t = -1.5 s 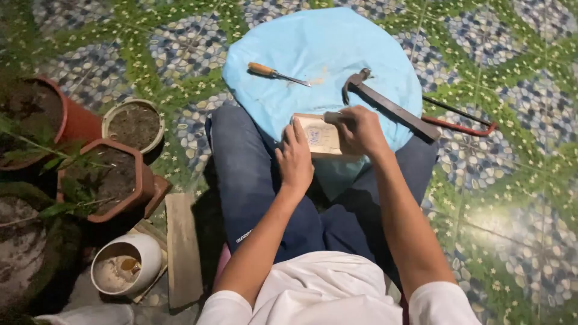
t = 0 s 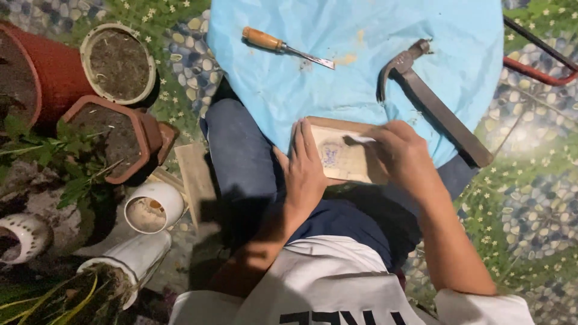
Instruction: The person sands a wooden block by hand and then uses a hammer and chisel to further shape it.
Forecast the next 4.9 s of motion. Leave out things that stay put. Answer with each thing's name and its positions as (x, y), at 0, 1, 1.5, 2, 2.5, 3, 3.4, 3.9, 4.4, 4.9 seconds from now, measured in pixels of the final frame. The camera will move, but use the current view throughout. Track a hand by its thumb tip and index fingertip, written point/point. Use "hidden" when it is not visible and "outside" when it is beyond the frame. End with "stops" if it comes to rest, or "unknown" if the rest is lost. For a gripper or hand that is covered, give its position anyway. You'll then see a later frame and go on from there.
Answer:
small folded piece of sandpaper: (360, 140) (345, 140) (360, 149) (353, 146) (402, 167) (386, 160) (365, 154) (366, 145) (370, 150) (372, 151)
left hand: (340, 176)/(307, 121) (337, 180)/(306, 128) (330, 166)/(307, 127) (323, 158)/(305, 127) (322, 169)/(303, 128) (335, 190)/(304, 127) (335, 184)/(303, 127) stops
right hand: (372, 145)/(368, 135) (359, 142)/(350, 133) (377, 155)/(367, 146) (367, 153)/(358, 140) (405, 174)/(406, 168) (391, 165)/(390, 161) (371, 158)/(371, 154) (375, 153)/(373, 146) (377, 162)/(376, 150) (384, 163)/(378, 149)

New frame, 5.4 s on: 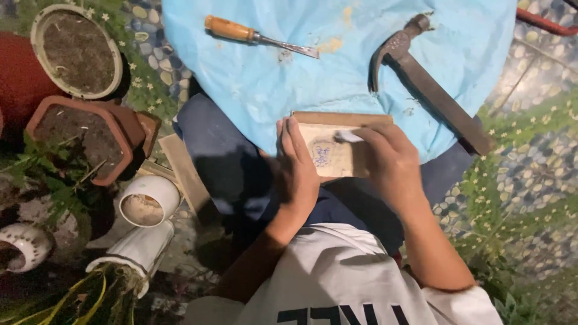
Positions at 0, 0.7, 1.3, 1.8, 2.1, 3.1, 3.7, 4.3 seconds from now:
pale wooden block with carved oval: (341, 145) (346, 145) (347, 144) (346, 142) (346, 143) (344, 140) (355, 140) (350, 136)
small folded piece of sandpaper: (350, 136) (348, 135) (348, 135) (416, 140) (397, 156) (389, 145) (396, 155) (386, 135)
left hand: (330, 168)/(293, 123) (343, 164)/(297, 121) (336, 168)/(299, 119) (310, 150)/(298, 118) (334, 168)/(297, 118) (333, 168)/(298, 113) (336, 153)/(335, 106) (355, 159)/(355, 97)
right hand: (367, 142)/(356, 130) (369, 136)/(353, 129) (365, 137)/(355, 128) (420, 146)/(419, 143) (399, 158)/(399, 158) (391, 149)/(394, 148) (397, 158)/(401, 156) (393, 141)/(391, 131)

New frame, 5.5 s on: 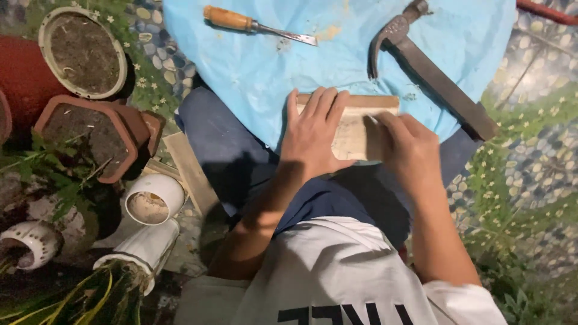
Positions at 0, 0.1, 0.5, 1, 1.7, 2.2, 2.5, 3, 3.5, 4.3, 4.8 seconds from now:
small folded piece of sandpaper: (372, 120) (359, 110) (356, 111) (352, 112) (385, 128) (389, 131) (392, 131) (387, 151) (391, 149) (397, 145) (391, 156)
right hand: (380, 123)/(377, 116) (367, 114)/(362, 107) (368, 113)/(360, 106) (365, 114)/(355, 104) (388, 129)/(388, 131) (391, 133)/(391, 135) (390, 128)/(390, 135) (387, 147)/(386, 152) (390, 146)/(392, 154) (395, 142)/(393, 147) (389, 150)/(391, 157)

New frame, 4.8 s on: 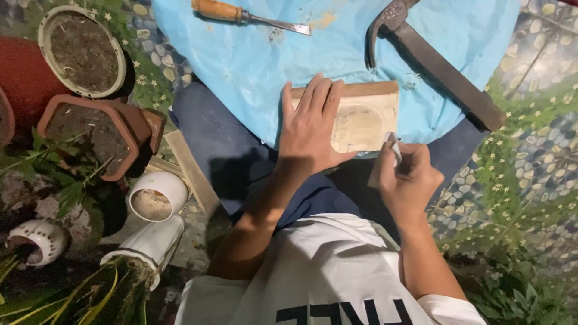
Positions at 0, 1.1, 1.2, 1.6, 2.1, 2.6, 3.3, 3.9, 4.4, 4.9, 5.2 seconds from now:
pale wooden block with carved oval: (344, 118) (342, 118) (342, 118) (342, 117) (342, 115) (345, 115) (387, 164) (388, 139) (392, 124) (398, 116) (400, 112)
small folded piece of sandpaper: (394, 151) (390, 152) (390, 153) (389, 156) (385, 157) (386, 154) (451, 170) (464, 144) (467, 126) (476, 126) (476, 124)
left hand: (357, 146)/(344, 81) (356, 145)/(341, 81) (356, 144)/(342, 81) (354, 144)/(342, 80) (356, 142)/(342, 80) (356, 142)/(344, 78) (412, 178)/(383, 147) (402, 155)/(370, 121) (405, 140)/(366, 109) (410, 131)/(374, 97) (411, 123)/(373, 95)
right hand: (392, 144)/(394, 152) (383, 142)/(395, 140) (379, 144)/(395, 143) (382, 146)/(392, 149) (381, 144)/(390, 154) (385, 140)/(393, 148) (442, 165)/(451, 162) (453, 139)/(461, 138) (462, 119)/(469, 117) (462, 119)/(470, 119) (463, 118)/(474, 115)

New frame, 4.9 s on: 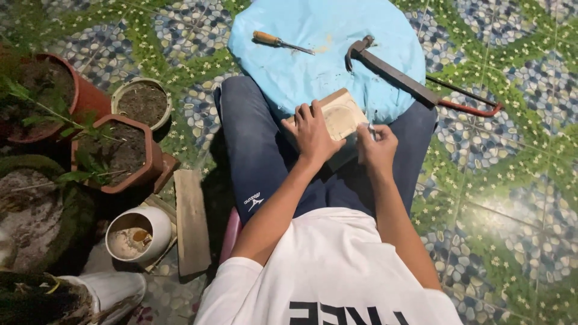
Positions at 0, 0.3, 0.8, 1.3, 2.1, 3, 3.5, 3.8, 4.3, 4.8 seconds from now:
pale wooden block with carved oval: (330, 120) (330, 118) (332, 117) (330, 114) (332, 104) (328, 99) stops
small folded piece of sandpaper: (369, 132) (369, 131) (371, 126) (375, 121) (373, 117) (361, 103) (359, 101) (362, 102) (361, 103) (377, 106)
left hand: (341, 137)/(315, 104) (340, 132)/(315, 103) (340, 133)/(316, 101) (341, 134)/(316, 98) (340, 126)/(325, 69) (331, 119)/(337, 81) (329, 113)/(336, 79) (328, 101)/(340, 80) (324, 99)/(336, 81) (323, 101)/(336, 81)
right hand: (361, 127)/(366, 131) (361, 127)/(367, 129) (364, 121)/(369, 125) (364, 121)/(371, 123) (366, 117)/(373, 119) (363, 107)/(360, 100) (361, 103)/(360, 96) (365, 106)/(364, 99) (362, 106)/(361, 100) (373, 110)/(373, 105)

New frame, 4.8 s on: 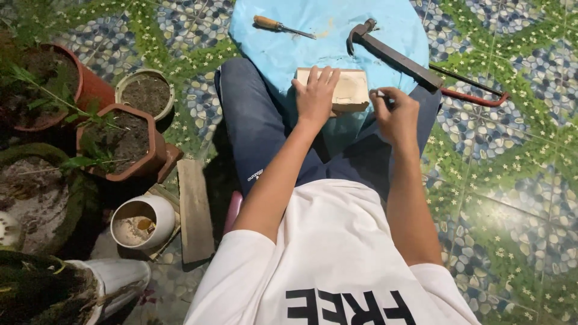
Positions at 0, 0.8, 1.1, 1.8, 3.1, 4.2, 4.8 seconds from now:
small folded piece of sandpaper: (378, 95) (351, 104) (343, 116) (349, 114) (325, 109) (311, 115) (313, 112)
left hand: (326, 92)/(338, 71) (325, 119)/(314, 76) (328, 117)/(313, 71) (332, 115)/(311, 69) (323, 111)/(307, 71) (307, 113)/(304, 75) (305, 115)/(299, 74)
right hand: (374, 98)/(374, 94) (353, 110)/(349, 100) (343, 120)/(340, 114) (346, 112)/(354, 118) (337, 117)/(325, 104) (326, 129)/(307, 107) (328, 130)/(313, 101)

